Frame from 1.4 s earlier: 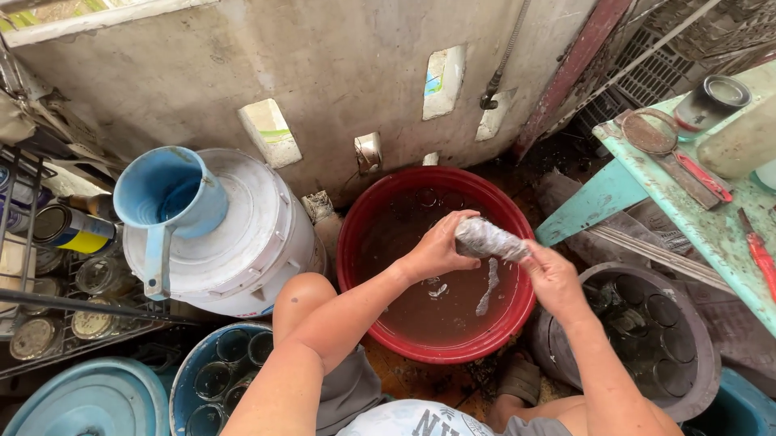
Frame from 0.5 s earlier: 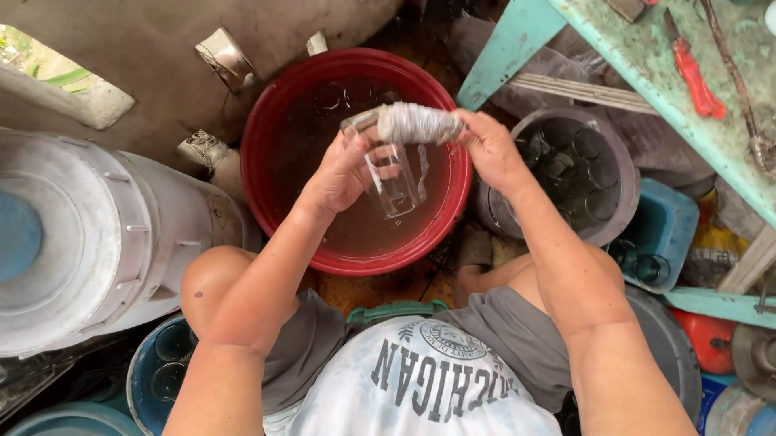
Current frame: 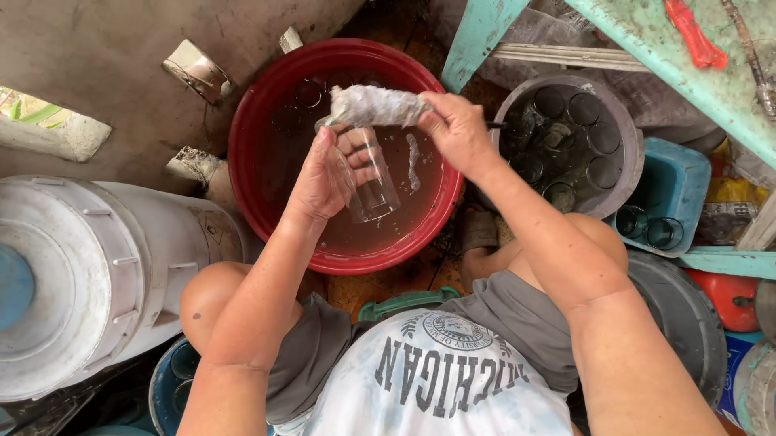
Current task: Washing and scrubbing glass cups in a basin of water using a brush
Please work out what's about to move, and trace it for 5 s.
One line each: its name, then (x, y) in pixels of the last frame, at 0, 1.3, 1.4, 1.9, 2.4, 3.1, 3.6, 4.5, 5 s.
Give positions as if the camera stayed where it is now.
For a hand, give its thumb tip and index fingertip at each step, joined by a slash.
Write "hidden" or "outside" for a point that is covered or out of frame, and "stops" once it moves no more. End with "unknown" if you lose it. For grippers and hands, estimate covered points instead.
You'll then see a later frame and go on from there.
clear glass cup: (358, 170) (334, 144) (342, 146) (353, 154) (327, 127) (332, 131) (340, 141) (350, 156) (339, 143)
cloth-wrapped scrubbing brush: (388, 108) (377, 142) (385, 100) (350, 128) (349, 176) (352, 188) (366, 142) (379, 101) (350, 166)
left hand: (323, 127)/(350, 119) (291, 115)/(319, 105) (295, 117)/(326, 108) (307, 122)/(342, 114) (282, 109)/(318, 99) (291, 109)/(326, 102) (302, 113)/(327, 103) (311, 117)/(346, 110) (299, 113)/(337, 107)
right hand: (407, 123)/(406, 106) (404, 141)/(394, 144) (411, 114)/(401, 114) (389, 127)/(376, 123) (384, 162)/(376, 149) (388, 168)/(381, 157) (397, 144)/(390, 137) (405, 114)/(401, 101) (387, 147)/(379, 145)

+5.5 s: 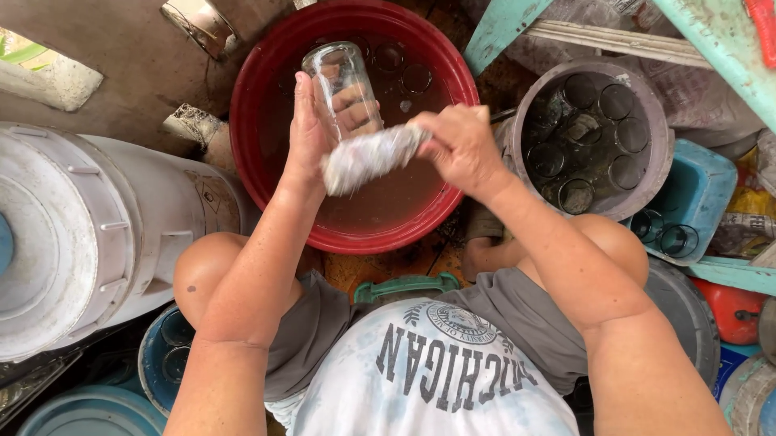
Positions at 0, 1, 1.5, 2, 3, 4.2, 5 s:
clear glass cup: (344, 97) (363, 121) (343, 100) (359, 114) (363, 116) (369, 131) (368, 116)
cloth-wrapped scrubbing brush: (382, 153) (383, 104) (378, 170) (391, 100) (391, 115) (390, 76) (408, 97)
left hand: (298, 76)/(341, 71) (326, 86)/(364, 83) (309, 73)/(339, 67) (318, 83)/(345, 69) (332, 83)/(368, 78) (328, 88)/(370, 83) (340, 85)/(362, 83)
right hand: (421, 147)/(412, 134) (419, 118)/(413, 114) (420, 159)/(408, 144) (427, 116)/(419, 103) (429, 126)/(417, 123) (425, 105)/(413, 91) (438, 117)/(425, 109)

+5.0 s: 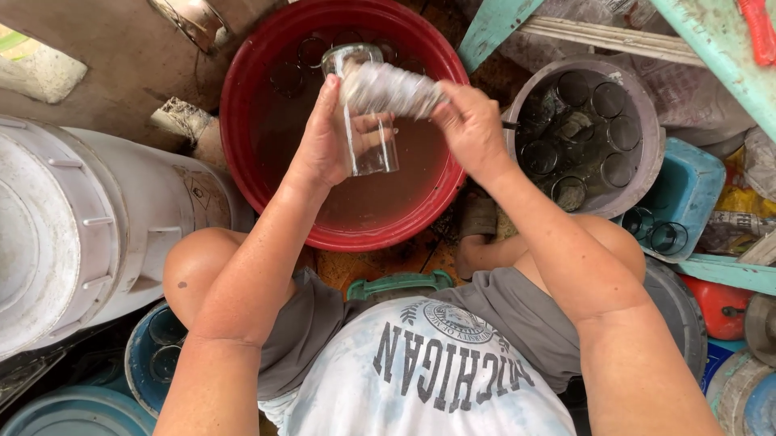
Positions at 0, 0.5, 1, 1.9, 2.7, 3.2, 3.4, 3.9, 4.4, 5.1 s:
clear glass cup: (361, 111) (347, 97) (355, 116) (355, 115) (336, 99) (356, 115) (357, 120) (300, 97) (324, 167) (333, 175)
cloth-wrapped scrubbing brush: (401, 92) (376, 137) (372, 109) (398, 76) (387, 113) (400, 65) (379, 108) (415, 115) (416, 121) (432, 162)
left hand: (333, 79)/(356, 78) (315, 73)/(340, 63) (322, 79)/(351, 74) (317, 75)/(350, 67) (304, 69)/(321, 61) (325, 75)/(354, 67) (325, 80)/(348, 83) (243, 82)/(260, 54) (312, 149)/(297, 156) (318, 165)/(304, 190)
right hand: (432, 112)/(419, 105) (416, 124)/(403, 121) (411, 112)/(398, 99) (428, 99)/(418, 89) (425, 126)/(417, 114) (430, 98)/(425, 84) (419, 116)/(404, 105) (452, 139)/(457, 113) (452, 156)/(460, 133) (464, 175)/(472, 177)

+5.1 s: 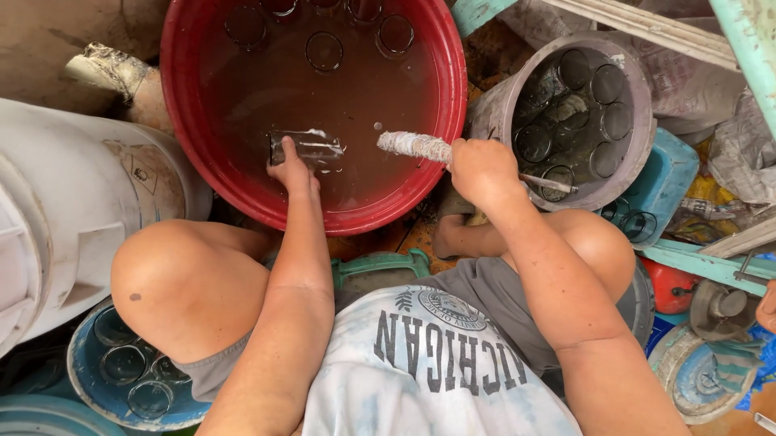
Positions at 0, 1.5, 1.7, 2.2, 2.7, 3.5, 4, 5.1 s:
clear glass cup: (304, 148) (337, 55) (342, 53) (350, 59) (337, 64) (318, 51) (306, 51) (296, 51)
cloth-wrapped scrubbing brush: (422, 147) (374, 92) (364, 81) (357, 88) (344, 95) (329, 88) (323, 91) (322, 79)
left hand: (287, 136)/(269, 162) (294, 26)/(263, 4) (321, 23)/outside (331, 36)/outside (310, 38)/(290, 1) (286, 10)/outside (236, 11)/outside (210, 12)/outside
right hand: (457, 164)/(465, 166) (419, 145)/(419, 111) (409, 138)/(423, 112) (401, 143)/(390, 147) (388, 146)/(383, 152) (378, 146)/(365, 139) (377, 148)/(357, 140) (378, 135)/(367, 112)

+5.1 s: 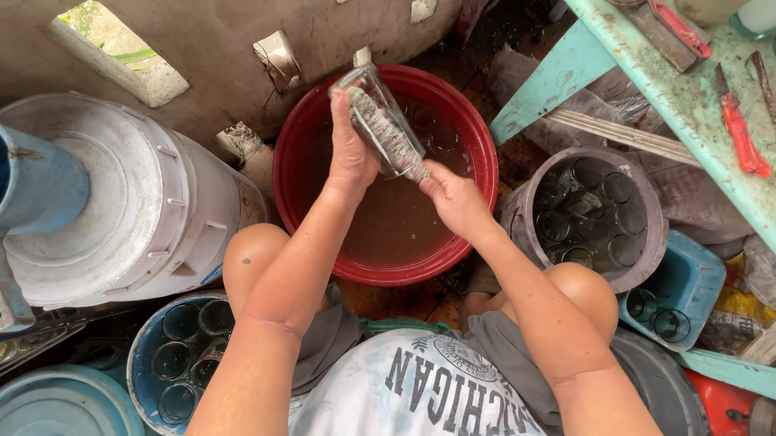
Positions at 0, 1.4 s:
left hand: (334, 90)/(358, 81) (333, 97)/(404, 104)

